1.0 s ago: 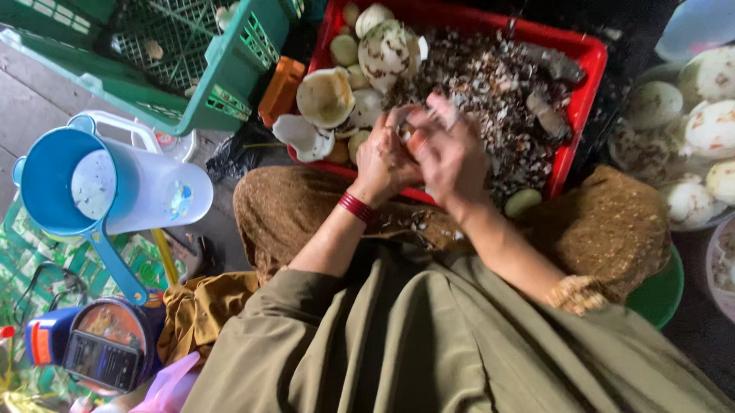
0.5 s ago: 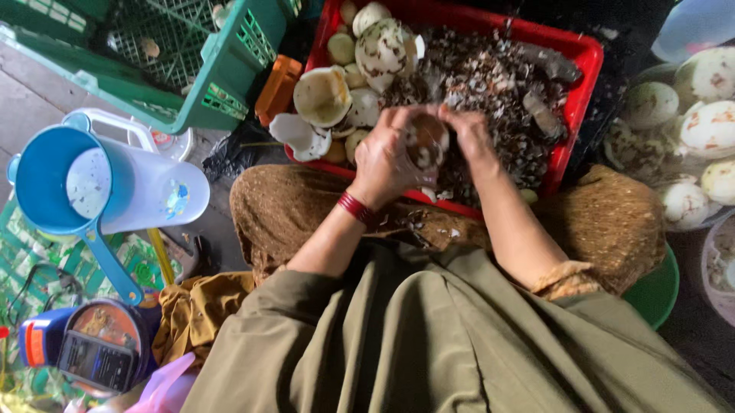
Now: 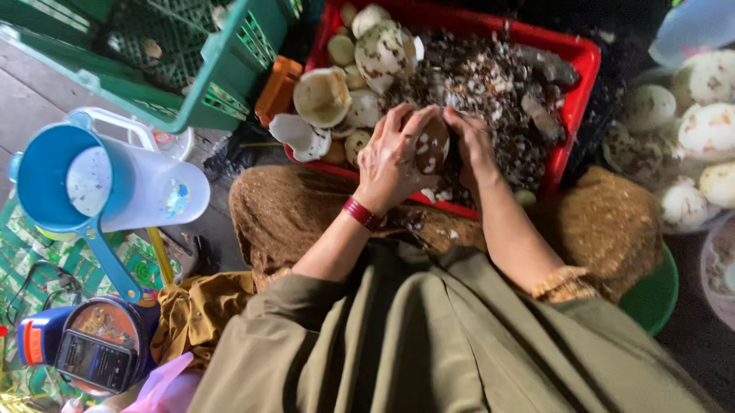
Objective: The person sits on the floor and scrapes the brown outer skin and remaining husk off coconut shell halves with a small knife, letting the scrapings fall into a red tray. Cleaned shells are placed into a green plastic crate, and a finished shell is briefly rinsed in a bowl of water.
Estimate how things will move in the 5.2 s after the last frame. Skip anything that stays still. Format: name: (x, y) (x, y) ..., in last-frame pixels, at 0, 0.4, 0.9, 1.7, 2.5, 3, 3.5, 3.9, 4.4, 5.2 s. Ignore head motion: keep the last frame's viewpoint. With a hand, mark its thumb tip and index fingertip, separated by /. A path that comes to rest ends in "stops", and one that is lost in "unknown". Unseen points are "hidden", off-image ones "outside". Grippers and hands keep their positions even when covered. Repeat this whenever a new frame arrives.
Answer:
brown coconut half: (427, 145) (423, 140) (420, 138) (423, 141) (423, 142) (412, 138) (425, 142) (428, 136) (418, 131) (418, 139)
small knife: (440, 96) (433, 89) (425, 95) (437, 93) (430, 85) (413, 93) (429, 90) (431, 90) (432, 78) (417, 106)
left hand: (433, 178)/(432, 108) (435, 169)/(419, 110) (437, 173)/(415, 103) (432, 177)/(421, 110) (428, 183)/(420, 107) (434, 171)/(409, 105) (428, 178)/(422, 108) (424, 167)/(428, 94) (431, 165)/(410, 97) (436, 166)/(421, 103)
right hand: (451, 108)/(436, 112) (437, 99)/(424, 110) (436, 101)/(433, 92) (429, 99)/(411, 102) (438, 110)/(430, 111) (435, 103)/(427, 101) (425, 100)/(408, 105) (439, 97)/(431, 100) (435, 94)/(431, 89) (428, 115)/(424, 110)

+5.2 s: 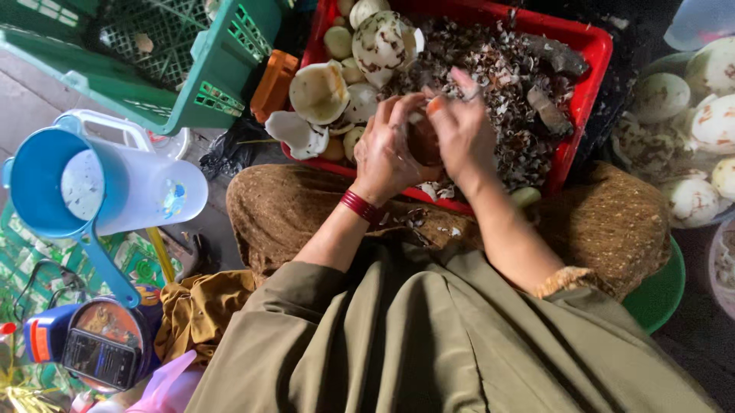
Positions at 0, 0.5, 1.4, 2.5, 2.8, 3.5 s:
brown coconut half: (421, 139) (419, 122) (420, 138) (423, 132) (410, 141) (421, 125)
small knife: (420, 103) (390, 130) (422, 89) (429, 78) (399, 117) (429, 77)
left hand: (440, 166)/(425, 101) (435, 148)/(421, 91) (438, 163)/(421, 97) (437, 158)/(419, 106) (436, 143)/(421, 92) (433, 157)/(415, 92)
right hand: (432, 113)/(428, 107) (410, 135)/(412, 113) (436, 118)/(429, 111) (435, 100)/(425, 97) (416, 139)/(420, 122) (441, 94)/(429, 111)

